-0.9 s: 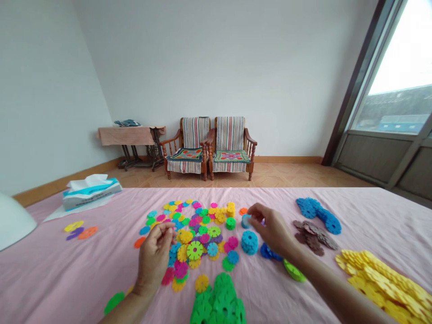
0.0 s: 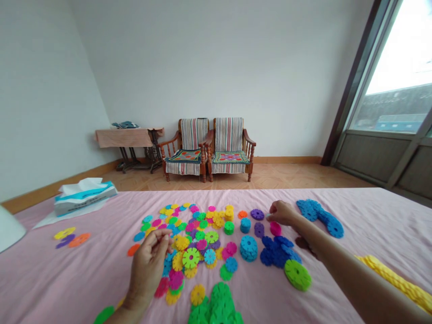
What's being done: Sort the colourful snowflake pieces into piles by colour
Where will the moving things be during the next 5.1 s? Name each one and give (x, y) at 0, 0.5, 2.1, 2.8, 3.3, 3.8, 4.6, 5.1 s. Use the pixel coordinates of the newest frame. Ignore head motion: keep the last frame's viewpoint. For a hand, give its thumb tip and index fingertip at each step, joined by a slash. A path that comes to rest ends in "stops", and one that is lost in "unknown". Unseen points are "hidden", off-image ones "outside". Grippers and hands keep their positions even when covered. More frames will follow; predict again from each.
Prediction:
pale blue snowflake piece: (265, 210) (258, 203) (247, 205) stops
pale blue snowflake piece: (210, 257) (210, 257) (210, 257) (210, 257) (206, 268) (196, 251) (196, 244) (197, 243)
left hand: (171, 236)/(170, 235) (170, 236)/(169, 235) (183, 242)/(186, 232) (193, 254)/(205, 242) (206, 265)/(208, 274) (197, 247)/(201, 250) (196, 249)/(198, 247) (197, 247)/(198, 242)
right hand: (267, 213)/(268, 210) (256, 204)/(258, 201) unknown

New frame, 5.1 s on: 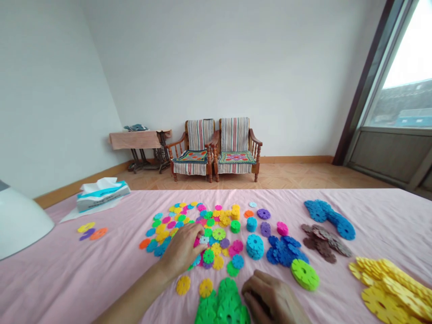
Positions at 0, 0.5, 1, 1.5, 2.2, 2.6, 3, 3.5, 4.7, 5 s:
pale blue snowflake piece: (204, 239) hidden hidden hidden (177, 225) (179, 224) (196, 222) (248, 264) (255, 204) (254, 203)
left hand: (205, 243)/(206, 238) (205, 239)/(208, 246) (185, 222)/(185, 228) (180, 207)/(176, 215) (180, 222)/(179, 217) (184, 218)/(183, 214) (203, 225)/(196, 224) (255, 276)/(251, 256) (195, 241)/(191, 241) (194, 239)/(191, 240)
right hand: (247, 294)/(244, 304) (247, 295)/(244, 305) (246, 295)/(245, 305) (246, 294)/(245, 307) (246, 295)/(245, 306) (246, 295)/(245, 307) (247, 291)/(244, 300) (257, 282)/(249, 254) (251, 204)/(252, 200) (251, 204)/(251, 201)

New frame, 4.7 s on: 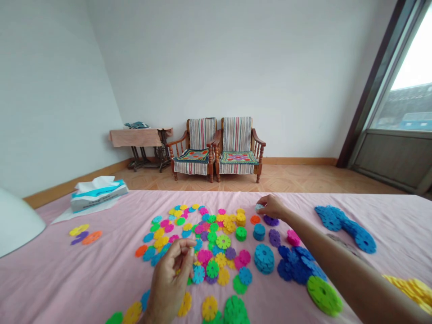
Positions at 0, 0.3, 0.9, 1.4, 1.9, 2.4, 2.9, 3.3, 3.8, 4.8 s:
heap of mixed-colour snowflake pieces: (194, 241) (194, 241) (194, 241) (194, 241) (194, 241) (194, 241) (195, 247) (200, 253) (204, 252) (211, 250)
left hand: (198, 252)/(193, 250) (197, 249)/(193, 249) (183, 240)/(182, 237) (175, 235)/(175, 233) (156, 228)/(155, 226) (168, 226)/(170, 224) (185, 226)/(182, 214) (201, 228)/(204, 217) (207, 211)/(214, 212) (203, 261)/(197, 235)
right hand: (256, 208)/(257, 204) (256, 208)/(256, 204) (267, 209)/(264, 210) (235, 278)/(226, 283) (198, 290)/(192, 279) (231, 287)/(224, 283) (259, 311)/(253, 320) (257, 313)/(252, 322) (255, 315)/(251, 323) (255, 318)/outside

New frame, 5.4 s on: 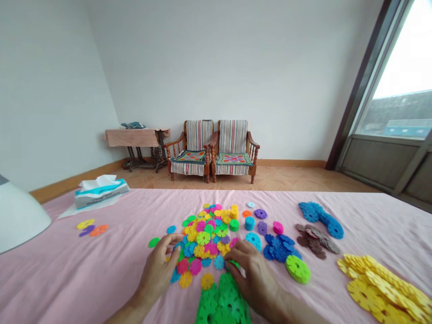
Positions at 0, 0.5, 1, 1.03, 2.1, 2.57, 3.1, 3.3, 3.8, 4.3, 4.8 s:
magenta snowflake piece: hidden hidden (208, 249) (208, 249) (202, 238) (201, 237) (200, 237) (199, 238) (222, 230) hidden hidden
left hand: (180, 246)/(183, 240) (181, 248)/(184, 244) (180, 250)/(185, 246) (180, 250)/(186, 246) (187, 259)/(195, 243) (188, 260)/(199, 242) (189, 259)/(200, 244) (190, 259)/(198, 246) (186, 257)/(195, 246) (186, 251)/(190, 241) (187, 254)/(191, 243)
right hand: (230, 263)/(224, 267) (215, 253)/(213, 249) (215, 249)/(209, 248) (214, 250)/(207, 249) (208, 241)/(206, 235) (205, 242)/(204, 236) (203, 243)/(197, 234) (202, 242)/(195, 238) (223, 234)/(220, 237) (210, 248)/(202, 249) (213, 265)/(205, 257)

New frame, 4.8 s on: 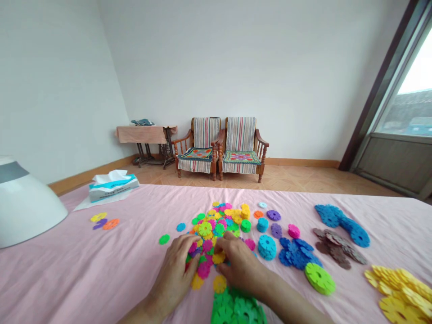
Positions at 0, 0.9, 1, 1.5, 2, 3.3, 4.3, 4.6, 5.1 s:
yellow snowflake piece: (219, 257) (237, 219) (245, 203) stops
right hand: (225, 266)/(216, 258) (239, 217)/(234, 215) (242, 202)/(242, 200) (240, 198)/(241, 194) (219, 209)/(221, 203) (238, 224)/(231, 226) (236, 238)/(229, 240) (229, 236)/(221, 234) (217, 242)/(209, 240)

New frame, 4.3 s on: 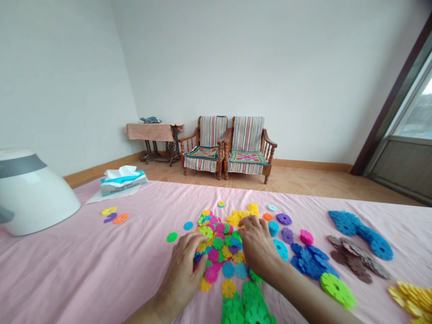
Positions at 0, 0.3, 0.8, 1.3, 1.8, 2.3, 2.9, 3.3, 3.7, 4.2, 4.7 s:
yellow snowflake piece: (221, 203) (221, 203) (221, 203) (221, 203) (221, 203) (221, 204) (235, 205) (237, 215) hidden hidden hidden
left hand: (202, 255)/(209, 242) (202, 255)/(209, 241) (202, 253)/(208, 240) (202, 252)/(208, 239) (202, 252)/(208, 238) (202, 253)/(208, 240) (202, 253)/(209, 241) (202, 253)/(210, 241) (198, 251)/(201, 230) (192, 250)/(198, 229) (196, 250)/(203, 232)
right hand: (245, 241)/(238, 241) (238, 238)/(229, 235) (225, 243)/(216, 240) (226, 234)/(220, 229) (223, 231)/(218, 230) (218, 211)/(219, 204) (231, 207)/(233, 201) (242, 206)/(243, 201) (214, 235)/(204, 226) (204, 216)/(204, 208) (211, 213)/(213, 207)

